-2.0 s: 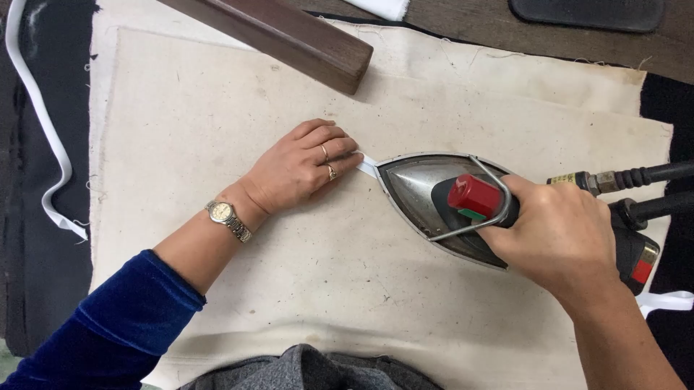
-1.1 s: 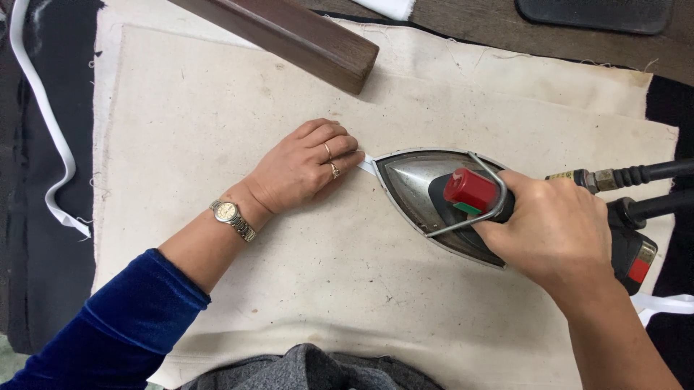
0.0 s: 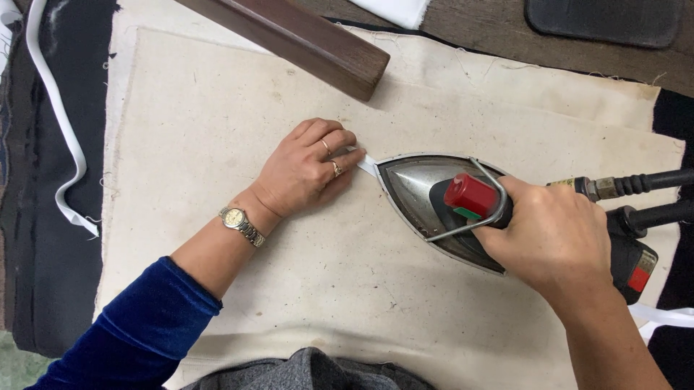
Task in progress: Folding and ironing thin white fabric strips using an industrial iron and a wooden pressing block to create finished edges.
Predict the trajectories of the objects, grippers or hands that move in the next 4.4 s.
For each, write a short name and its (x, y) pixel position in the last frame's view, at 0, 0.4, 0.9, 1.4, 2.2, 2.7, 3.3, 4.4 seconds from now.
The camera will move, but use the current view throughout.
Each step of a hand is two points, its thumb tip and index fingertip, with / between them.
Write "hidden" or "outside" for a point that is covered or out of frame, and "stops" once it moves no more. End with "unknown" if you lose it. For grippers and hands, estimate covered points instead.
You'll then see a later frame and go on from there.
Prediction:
industrial steam iron: (497, 218) (492, 214) (481, 208) (482, 207) (481, 206) (480, 206) (463, 197) (475, 207)
dark wooden pressing block: (283, 32) (283, 32) (283, 32) (283, 32) (283, 32) (283, 32) (283, 32) (238, 75)
long folded white fabric strip: (369, 165) (366, 162) (358, 160) (356, 156) outside stops
left hand: (356, 165)/(362, 154) (355, 161)/(361, 151) (350, 156)/(356, 146) (344, 156)/(350, 145) (356, 142)/(341, 142) (353, 147)/(337, 147) (302, 91)/(294, 42) (267, 122)/(305, 90)
right hand: (491, 224)/(500, 221) (489, 221)/(498, 224) (474, 212)/(482, 213) (471, 218)/(484, 210) (469, 214)/(479, 205) (469, 214)/(482, 207) (451, 201)/(470, 195) (469, 216)/(480, 205)

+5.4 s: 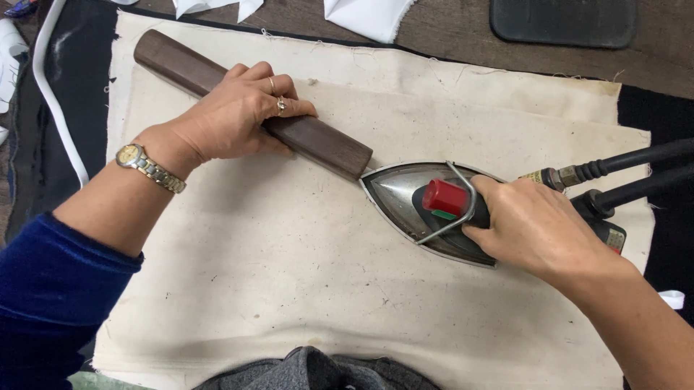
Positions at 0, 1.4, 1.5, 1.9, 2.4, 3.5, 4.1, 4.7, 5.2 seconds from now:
industrial steam iron: (477, 213) (570, 172) (566, 171) (561, 168) (559, 169) (587, 176) (593, 170) stops
dark wooden pressing block: (252, 104) (333, 148) (340, 152) (364, 161) (392, 177) (225, 72) stops
long folded white fabric strip: (670, 299) (670, 299) (670, 299) (670, 299) (670, 299) (655, 338) (277, 212) (270, 260) (301, 280)
left hand: (285, 150)/(317, 116) (370, 198)/(401, 161) (379, 203)/(408, 167) (400, 212)/(431, 177) (420, 221)/(455, 197) (387, 220)/(376, 205) (214, 141)/(210, 126) (453, 223)/(439, 219) (360, 206)/(354, 194)
right hand: (475, 227)/(483, 216) (568, 158)/(590, 168) (558, 148)/(587, 166) (554, 146)/(584, 150) (553, 146)/(582, 151) (621, 166)/(643, 140) (549, 267)/(541, 261) (446, 233)/(449, 197) (474, 245)/(468, 227)

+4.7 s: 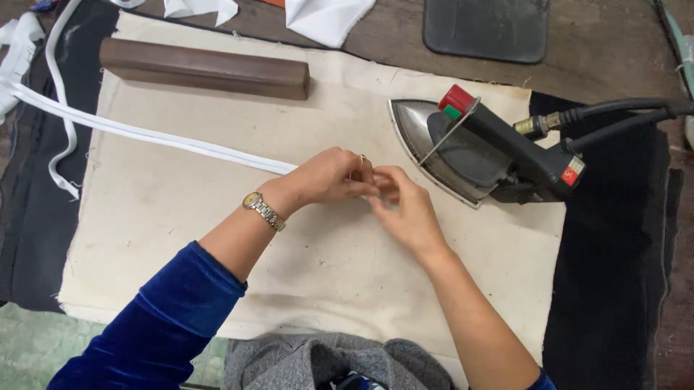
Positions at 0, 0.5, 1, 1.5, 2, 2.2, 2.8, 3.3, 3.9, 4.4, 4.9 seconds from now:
long folded white fabric strip: (163, 139) (175, 153) (215, 151) (236, 155) stops
left hand: (378, 195)/(368, 193) (298, 175)/(296, 167) (347, 172)/(350, 163) (380, 198)/(383, 189) (379, 200)/(379, 198) (380, 207)/(381, 203) (385, 205)/(384, 204) (383, 222)/(384, 212) (389, 236)/(405, 210) stops
right hand: (370, 202)/(373, 171) (398, 217)/(395, 203) (422, 214)/(419, 200) (425, 216)/(421, 206) (427, 217)/(419, 212) (428, 216)/(419, 211) (429, 218)/(418, 209) (428, 219)/(419, 209) (428, 222)/(418, 209) stops

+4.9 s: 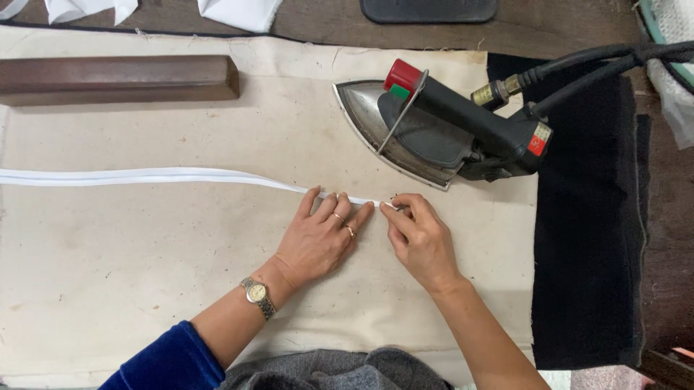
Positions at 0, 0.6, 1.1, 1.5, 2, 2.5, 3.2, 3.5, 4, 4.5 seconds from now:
left hand: (356, 235)/(370, 205) (356, 234)/(369, 204) (353, 234)/(368, 205) (340, 218)/(347, 204) (341, 220)/(349, 203) (340, 227)/(350, 206) (350, 235)/(363, 203) stops

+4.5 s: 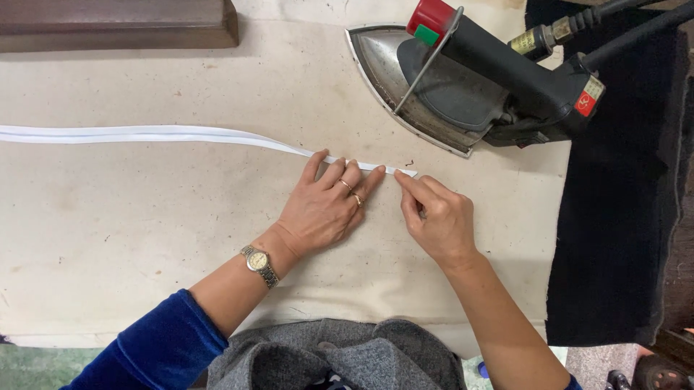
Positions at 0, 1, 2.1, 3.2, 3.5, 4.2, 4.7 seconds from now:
industrial steam iron: (470, 80) (473, 82) (510, 203) (502, 202) (495, 198) (489, 194) (476, 191)
left hand: (364, 202)/(382, 168) (365, 209)/(380, 167) (366, 211)/(380, 168) (357, 195)/(366, 166) (356, 194)/(366, 167) (333, 166)/(348, 163) (333, 169)/(351, 160)
right hand: (409, 188)/(400, 177) (407, 55)/(432, 62) (468, 227)/(498, 210) (466, 227)/(497, 201) (458, 222)/(490, 197) (482, 217)/(488, 192) (468, 209)/(475, 187)

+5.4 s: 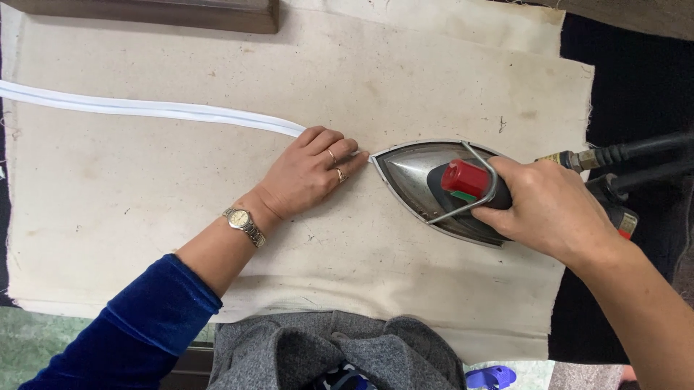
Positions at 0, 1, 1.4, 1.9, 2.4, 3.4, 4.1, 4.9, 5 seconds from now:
industrial steam iron: (489, 194) (473, 187) (474, 187) (464, 182) (460, 180) (443, 172) (432, 169) (419, 162) (419, 163)
long folded white fabric strip: (201, 113) (193, 112) (191, 113) (191, 112) (189, 112) (181, 111) stops
left hand: (353, 160)/(367, 153) (337, 157)/(352, 146) (323, 156)/(339, 145) (322, 157)/(338, 144) (311, 149)/(325, 140) (299, 143)/(313, 139) (280, 134)/(294, 128) (272, 135)/(287, 128) (274, 135)/(287, 129)
right hand: (482, 213)/(492, 187) (464, 204)/(474, 182) (464, 205)/(474, 184) (455, 200)/(464, 174) (452, 198)/(460, 173) (434, 189)/(445, 169) (422, 183)/(435, 165) (409, 177)/(423, 157) (410, 178)/(421, 156)

